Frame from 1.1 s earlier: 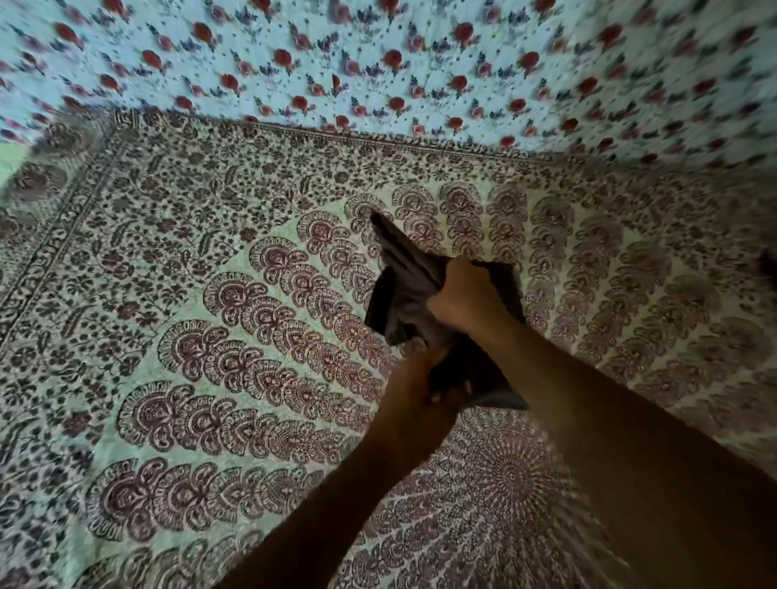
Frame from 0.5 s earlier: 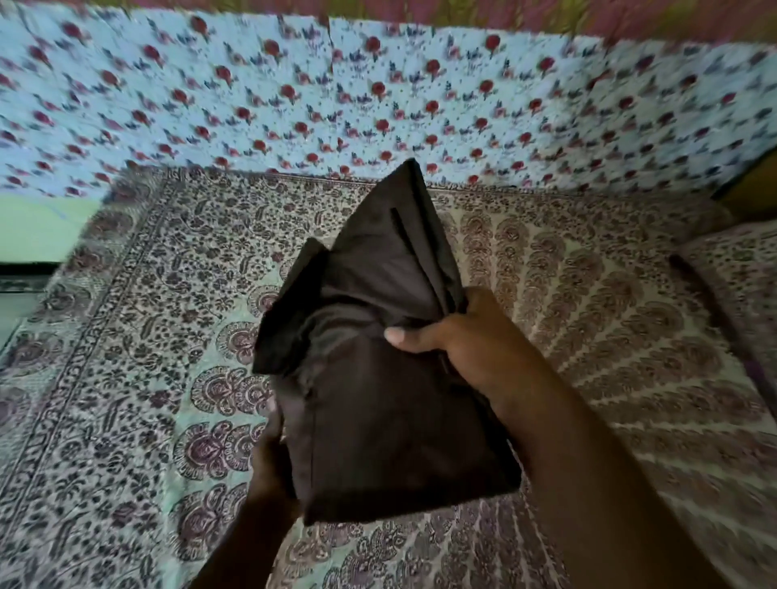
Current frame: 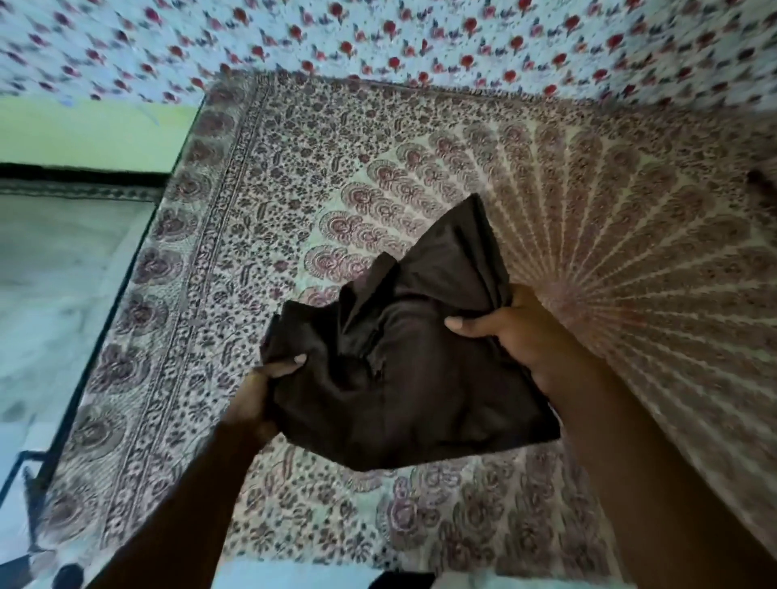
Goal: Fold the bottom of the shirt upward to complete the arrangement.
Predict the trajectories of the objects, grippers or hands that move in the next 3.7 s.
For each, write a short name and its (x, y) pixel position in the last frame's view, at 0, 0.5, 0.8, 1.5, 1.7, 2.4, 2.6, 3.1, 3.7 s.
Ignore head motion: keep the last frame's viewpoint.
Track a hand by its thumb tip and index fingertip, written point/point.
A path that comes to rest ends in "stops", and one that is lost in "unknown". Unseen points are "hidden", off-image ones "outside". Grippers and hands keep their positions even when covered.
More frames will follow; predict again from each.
dark brown folded shirt: (407, 364) (212, 440) (160, 441) (191, 450) (194, 449) (185, 448) (188, 450) (188, 457) (185, 456)
left hand: (316, 375)/(334, 355) (112, 448)/(120, 422) (55, 442)/(59, 412) (86, 439)/(62, 435) (100, 426)/(82, 430) (86, 433)/(83, 426) (88, 442)/(92, 426) (80, 433)/(89, 431) (73, 469)/(42, 446)
right hand: (443, 327)/(445, 303) (248, 422)/(260, 403) (187, 433)/(224, 408) (256, 450)/(276, 437) (256, 450)/(275, 437) (254, 460)/(262, 440) (253, 457)/(259, 438) (241, 455)/(273, 445) (249, 486)/(281, 462)

